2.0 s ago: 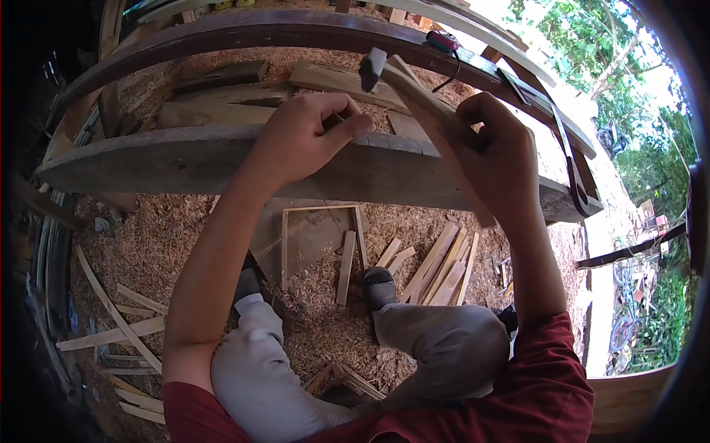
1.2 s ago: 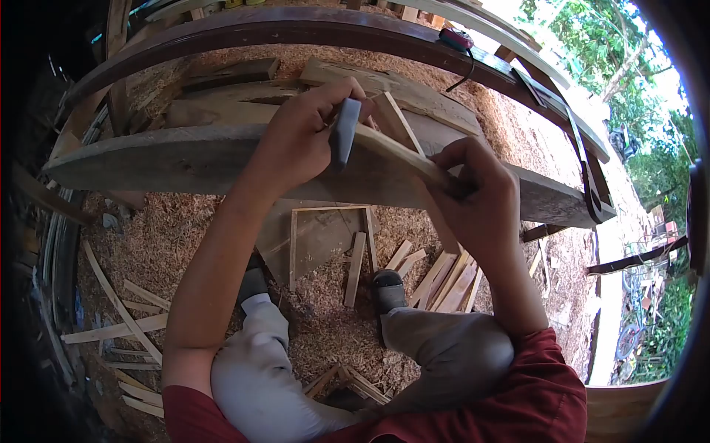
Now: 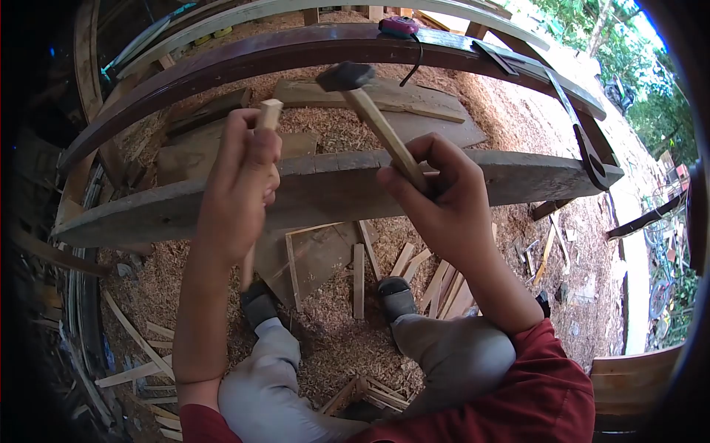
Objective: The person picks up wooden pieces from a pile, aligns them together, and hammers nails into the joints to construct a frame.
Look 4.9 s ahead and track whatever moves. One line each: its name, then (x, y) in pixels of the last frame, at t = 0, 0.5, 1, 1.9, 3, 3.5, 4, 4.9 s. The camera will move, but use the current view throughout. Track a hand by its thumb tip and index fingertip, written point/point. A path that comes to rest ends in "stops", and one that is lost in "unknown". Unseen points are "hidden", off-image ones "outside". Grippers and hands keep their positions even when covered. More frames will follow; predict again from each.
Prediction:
hammer with wooden handle: (379, 126) (374, 138) (389, 143) (396, 138) (383, 149) (387, 141) (405, 144) outside
pale wooden slat: (256, 188) (238, 192) (251, 202) (247, 201) (246, 203) (245, 202) (282, 226) outside
left hand: (259, 123)/(279, 132) (308, 159)/(294, 152) (315, 151)/(298, 151) (313, 147)/(296, 147) (313, 146)/(296, 148) (311, 145)/(295, 147) (306, 168)/(289, 162) unknown
right hand: (384, 177)/(399, 167) (400, 177)/(400, 166) (424, 177)/(415, 149) (423, 176)/(413, 148) (414, 182)/(401, 149) (413, 178)/(403, 141) (418, 195)/(428, 178) outside

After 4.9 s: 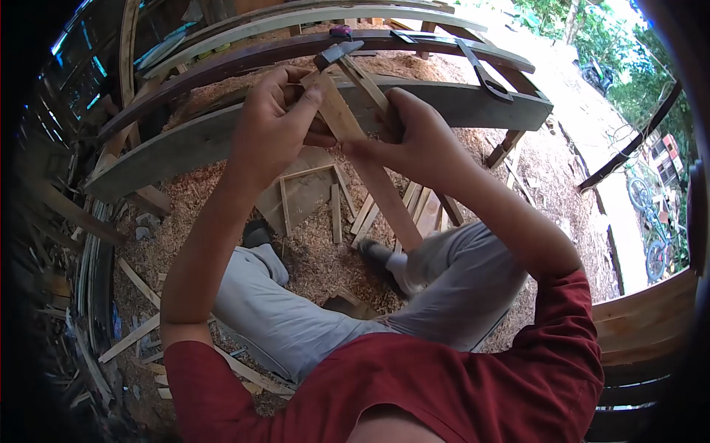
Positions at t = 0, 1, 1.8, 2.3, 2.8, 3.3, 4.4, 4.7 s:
hammer with wooden handle: (365, 85) (418, 131) (415, 186) (416, 186) (410, 176) (413, 152) (377, 40) (369, 49)
pale wooden slat: (364, 158) (410, 170) (407, 199) (408, 200) (399, 189) (392, 166) (345, 59) (333, 73)
pale wooden slat: (366, 225) (366, 225) (370, 221) (369, 211) (359, 204) (341, 189) (309, 106) (313, 102)
left hand: (320, 84)/(322, 86) (378, 126)/(378, 132) (370, 218)/(369, 215) (379, 218)/(373, 210) (365, 191)/(365, 188) (335, 157)/(350, 155) (306, 70)/(304, 56) (304, 78)/(303, 68)
right hand: (352, 149)/(380, 121) (400, 166)/(417, 152) (409, 206)/(419, 200) (408, 207)/(419, 201) (402, 195)/(412, 192) (399, 172)/(404, 163) (361, 61)/(361, 51) (354, 72)/(354, 64)

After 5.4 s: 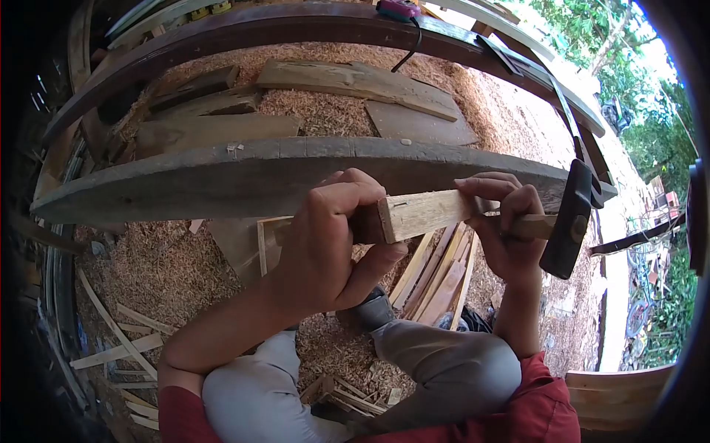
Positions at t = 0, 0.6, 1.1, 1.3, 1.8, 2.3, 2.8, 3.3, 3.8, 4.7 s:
hammer with wooden handle: (544, 225) (517, 222) (500, 229) (459, 233) (330, 276) (323, 266) (299, 262) (294, 261) (289, 260) (291, 254)
pale wooden slat: (442, 208) (413, 207) (401, 214) (376, 228) (323, 268) (318, 275) (309, 272) (314, 271) stops
pale wooden slat: (371, 225) (335, 227) (324, 235) (307, 265) (280, 279) (283, 282) (278, 277) stops
left hand: (405, 253)/(374, 193) (369, 251)/(332, 191) (352, 257)/(324, 197) (321, 261)/(308, 216) (285, 285)/(282, 262) (285, 286)/(285, 270) (277, 280)/(279, 264) (277, 279)/(280, 264) (282, 278)/(280, 257) (282, 276)/(284, 264)
right hand: (463, 215)/(499, 218) (438, 215)/(475, 217) (429, 220)/(449, 213) (422, 232)/(433, 228) (349, 277)/(340, 266) (333, 286)/(341, 276) (314, 277)/(314, 267) (303, 278)/(306, 260) stops

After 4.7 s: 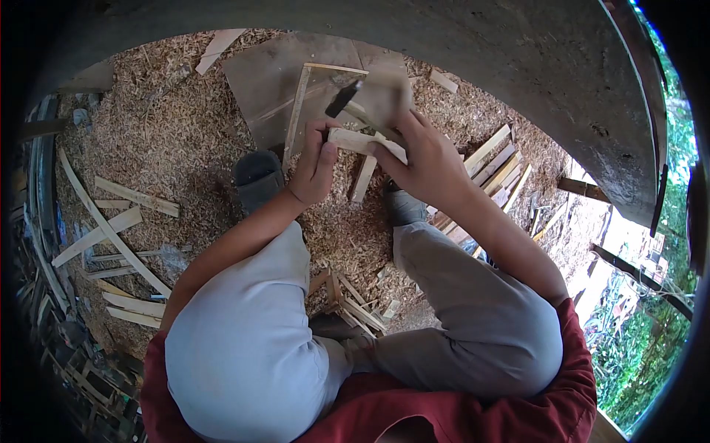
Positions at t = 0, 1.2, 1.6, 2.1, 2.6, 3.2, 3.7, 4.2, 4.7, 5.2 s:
hammer with wooden handle: (364, 115) (366, 111) (368, 109) (373, 100) (360, 116) (356, 118) (355, 128) (386, 107) (373, 103) (361, 127)
right hand: (378, 150)/(391, 127) (394, 154)/(372, 116) (395, 150)/(378, 107) (395, 147)/(374, 106) (395, 158)/(366, 117) (393, 157)/(364, 115) (396, 167)/(362, 127) (403, 161)/(376, 113) (401, 152)/(378, 105) (405, 159)/(370, 115)

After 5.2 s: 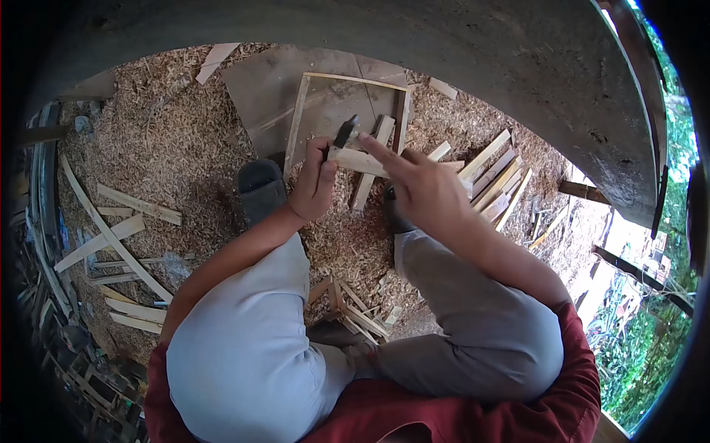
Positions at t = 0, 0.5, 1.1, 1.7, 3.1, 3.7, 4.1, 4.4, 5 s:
hammer with wooden handle: (359, 138) (367, 136) (371, 130) (366, 135) (381, 110) (351, 143) (374, 149) (380, 149) (395, 139)
pale wooden slat: (327, 156) (327, 156) (328, 155) (327, 156) (328, 159) (329, 161) (339, 169) (343, 169) (321, 168)
left hand: (330, 160)/(338, 142) (332, 161)/(340, 146) (333, 162)/(340, 145) (333, 163)/(341, 145) (331, 167)/(339, 151) (331, 167)/(339, 151) (346, 174)/(347, 157) (354, 178)/(350, 158) (371, 173)/(361, 142)
right hand: (404, 170)/(368, 127) (411, 162)/(381, 121) (411, 160)/(390, 115) (407, 167)/(381, 124) (396, 168)/(371, 120) (394, 181)/(363, 138) (377, 187)/(396, 168) (385, 184)/(401, 171) (385, 172)/(389, 149)

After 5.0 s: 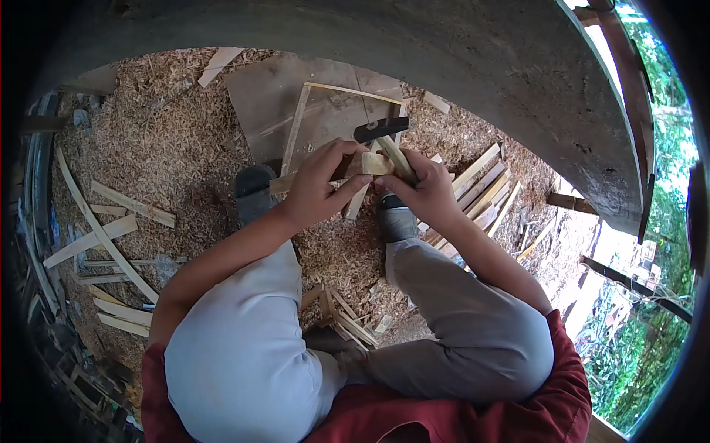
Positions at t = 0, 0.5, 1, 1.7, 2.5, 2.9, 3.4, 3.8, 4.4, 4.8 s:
hammer with wooden handle: (392, 150) (389, 157) (381, 161) (380, 163) (381, 159) (382, 150) (382, 141) (362, 152) (570, 247) (617, 401)
pale wooden slat: (390, 166) (393, 170) (391, 171) (393, 173) (394, 170) (394, 164) (393, 165) (400, 168) (507, 191) (589, 355)
pale wooden slat: (322, 175) (328, 178) (334, 174) (337, 176) (339, 171) (332, 164) (333, 163) (335, 166) (442, 183) (588, 354)
left hand: (369, 181)/(361, 151) (365, 184)/(355, 155) (358, 177)/(355, 150) (362, 181)/(354, 158) (352, 177)/(349, 156) (343, 172)/(342, 151) (341, 171)/(341, 152) (344, 173)/(343, 154) (455, 197)/(472, 167) (592, 347)/(626, 334)
right hand: (382, 181)/(386, 159) (382, 183)/(385, 158) (378, 182)/(383, 152) (380, 185)/(381, 160) (382, 180)/(387, 156) (392, 178)/(387, 149) (400, 171)/(387, 133) (394, 186)/(371, 153) (561, 279)/(572, 248) (598, 417)/(611, 397)

